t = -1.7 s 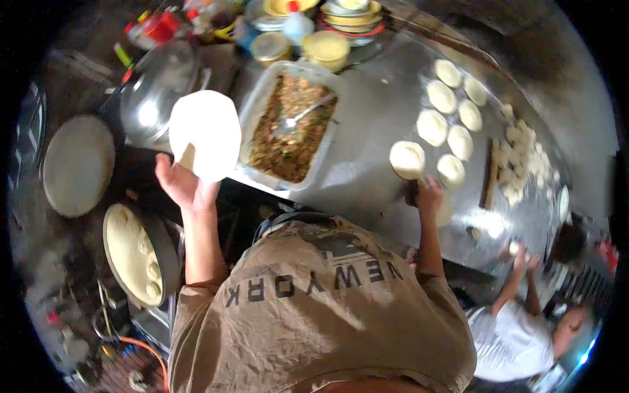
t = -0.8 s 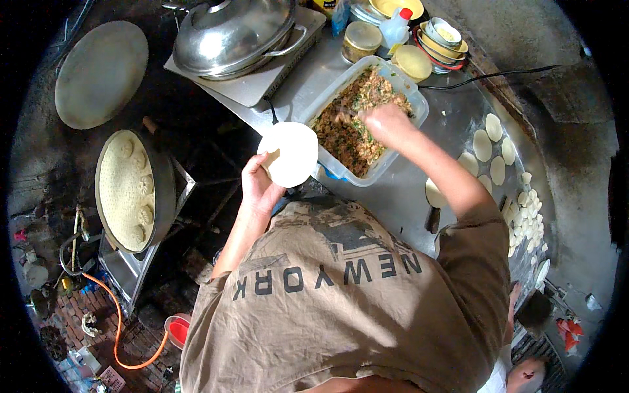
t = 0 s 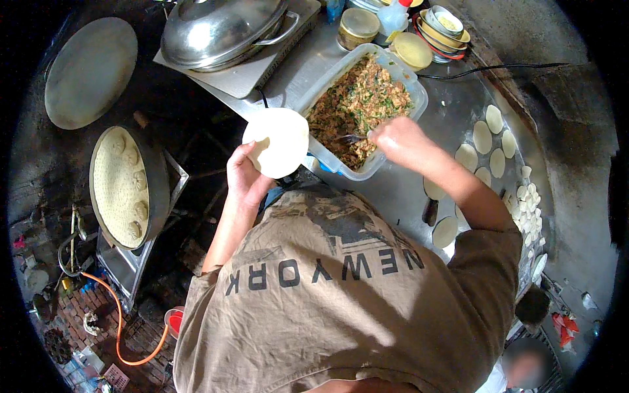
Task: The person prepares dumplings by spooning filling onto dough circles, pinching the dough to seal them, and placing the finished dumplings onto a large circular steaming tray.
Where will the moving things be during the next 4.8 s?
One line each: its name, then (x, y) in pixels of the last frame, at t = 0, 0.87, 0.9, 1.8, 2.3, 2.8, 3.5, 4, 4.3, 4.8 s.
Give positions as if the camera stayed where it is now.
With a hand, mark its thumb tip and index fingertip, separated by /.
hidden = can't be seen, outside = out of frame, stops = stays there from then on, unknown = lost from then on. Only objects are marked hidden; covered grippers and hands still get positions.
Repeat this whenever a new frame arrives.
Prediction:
dough wrapper made into a dumpling: (276, 142) (296, 131) (303, 128) (331, 111) (326, 110) (328, 113) (322, 118) (331, 121) (335, 125) (343, 135)
metal spoon: (354, 138) (377, 129) (378, 121) (344, 120) (320, 135) (362, 97) (367, 110) (386, 112) (375, 107) (375, 107)
left hand: (250, 143)/(266, 128) (271, 118)/(291, 111) (280, 114)/(299, 107) (324, 120)/(329, 93) (302, 109)/(325, 89) (332, 114)/(334, 94) (324, 116)/(327, 98) (341, 131)/(338, 103) (343, 133)/(339, 110) (351, 134)/(352, 119)
right hand: (384, 142)/(383, 140) (409, 139)/(404, 132) (411, 136)/(407, 127) (384, 147)/(375, 126) (378, 162)/(369, 139) (414, 121)/(402, 101) (417, 123)/(400, 107) (390, 112)/(387, 102) (363, 123)/(364, 116) (369, 117)/(371, 112)

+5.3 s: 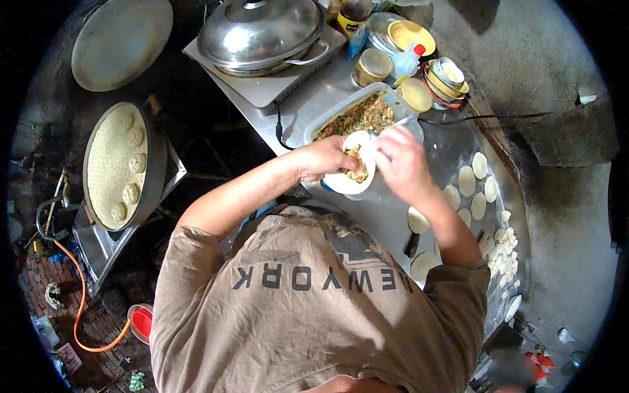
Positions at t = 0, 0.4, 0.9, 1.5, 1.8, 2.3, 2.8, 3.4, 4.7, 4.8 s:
dough wrapper made into a dumpling: (353, 163) (356, 162) (360, 151) (358, 163) (358, 163) (360, 155) (365, 152) (356, 151) (357, 160) (358, 161)
left hand: (362, 168)/(371, 158) (363, 171)/(375, 161) (358, 164)/(374, 132) (355, 173)/(369, 162) (356, 166)/(377, 148) (363, 144)/(372, 143) (371, 138)/(380, 130) (361, 125)/(369, 133) (361, 134)/(372, 144) (364, 135)/(374, 147)

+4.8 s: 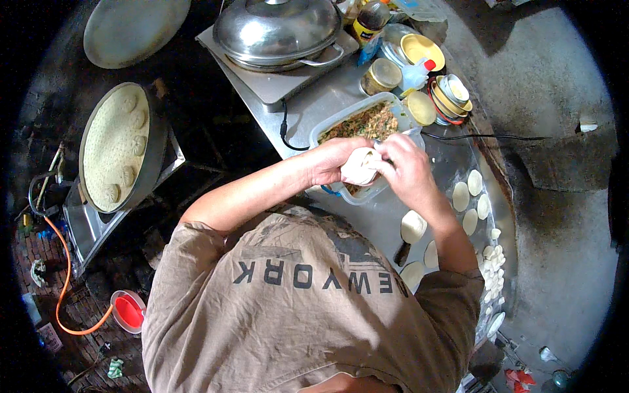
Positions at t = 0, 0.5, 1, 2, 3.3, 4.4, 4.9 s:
dough wrapper made into a dumpling: (362, 166) (362, 153) (362, 158) (316, 144) (110, 147) (125, 99) (119, 98)
left hand: (369, 142)/(378, 155) (342, 116)/(371, 131) (362, 130)/(376, 143) (307, 112)/(332, 128) (105, 162)/(108, 160) (131, 105)/(133, 94) (114, 97)/(107, 88)
right hand: (377, 162)/(383, 156) (376, 156)/(384, 156) (376, 160)/(378, 149) (326, 146)/(329, 133) (128, 141)/(118, 126) (220, 94)/(221, 81) (247, 97)/(250, 85)

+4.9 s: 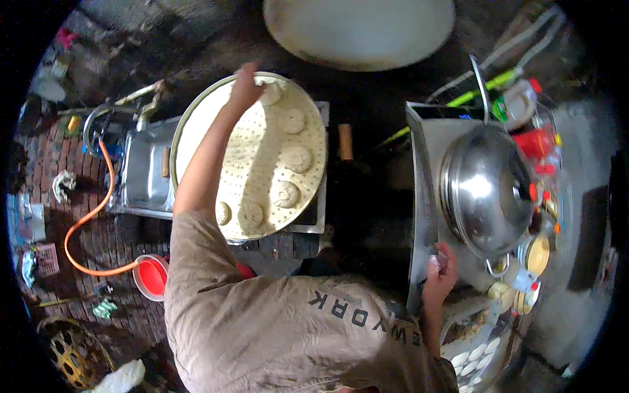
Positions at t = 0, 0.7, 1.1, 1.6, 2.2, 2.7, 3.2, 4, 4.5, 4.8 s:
dough wrapper made into a dumpling: hidden (449, 376) (460, 391) (463, 373) (446, 324) (421, 331) (427, 332) (461, 348) (467, 346) (453, 324)
metal spoon: hidden (470, 317) (470, 317) (470, 317) (470, 317) (461, 317) (457, 331) (470, 351) (465, 335) (457, 329)
wooden-handled metal scraper: hidden (428, 373) (432, 379) (427, 372) (435, 361) stops
left hand: (264, 82)/(259, 63) (459, 341)/(466, 340) (452, 371)/(459, 358) (464, 369)/(468, 357) (444, 334)/(456, 317) (412, 321)/(418, 305) (419, 320)/(424, 306) (462, 321)/(465, 317) (465, 321)/(470, 316) (450, 312)/(456, 301)
right hand: (433, 259)/(441, 246) (418, 367)/(425, 368) (420, 375)/(429, 370) (419, 371)/(415, 370) (456, 356)/(461, 355) (472, 327)/(472, 324) (457, 344)/(458, 341) (467, 365)/(473, 357) (452, 356)/(463, 349) (460, 346)/(459, 341)

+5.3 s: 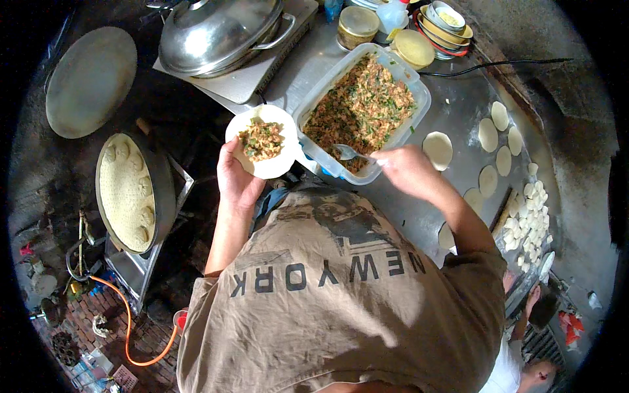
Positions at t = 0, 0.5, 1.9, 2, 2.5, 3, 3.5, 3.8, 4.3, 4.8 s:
dough wrapper made into a dumpling: (262, 140) (267, 135) (317, 117) (322, 116) (341, 131) (362, 147) (359, 155) (355, 157) (356, 138) (362, 146)
metal spoon: (352, 154) (346, 154) (405, 108) (405, 108) hidden hidden hidden hidden hidden hidden
left hand: (233, 139)/(254, 120) (238, 128)/(260, 112) (312, 114)/(313, 101) (317, 114)/(316, 100) (343, 128)/(342, 110) (373, 151)/(379, 133) (375, 165)/(385, 149) (364, 158)/(385, 127) (370, 130)/(380, 120) (360, 123)/(384, 115)
right hand: (385, 164)/(375, 158) (359, 164)/(355, 155) (342, 126)/(348, 124) (345, 125)/(351, 124) (367, 124)/(375, 123) (384, 141)/(390, 131) (384, 134)/(388, 125) (381, 129)/(387, 118) (380, 133)/(385, 125) (382, 131)/(395, 122)

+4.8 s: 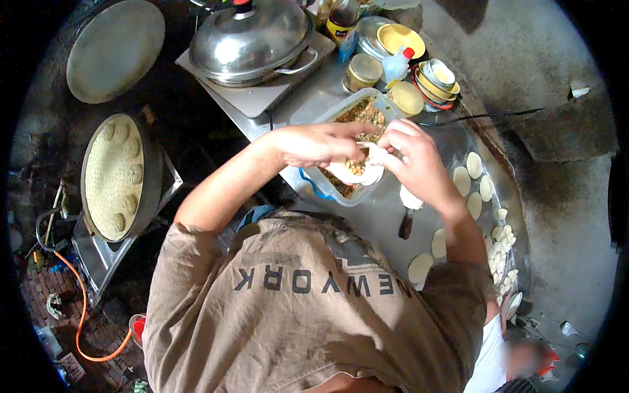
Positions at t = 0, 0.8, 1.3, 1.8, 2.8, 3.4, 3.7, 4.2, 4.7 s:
dough wrapper made into a dumpling: (359, 166) (354, 163) (358, 166) (351, 170) (336, 168) (267, 171) (204, 166) (125, 177) (115, 163)
left hand: (361, 146)/(378, 146) (356, 138)/(369, 146) (362, 127)/(380, 152) (358, 145)/(369, 152) (339, 138)/(355, 149) (251, 141)/(280, 142) (200, 140)/(214, 141) (114, 173)/(122, 157) (112, 169)/(107, 160)
right hand: (377, 154)/(389, 149) (373, 164)/(374, 158) (375, 159)/(377, 149) (364, 171)/(371, 161) (353, 168)/(354, 158) (272, 172)/(277, 164) (207, 167)/(207, 158) (127, 189)/(116, 171) (121, 152)/(113, 134)

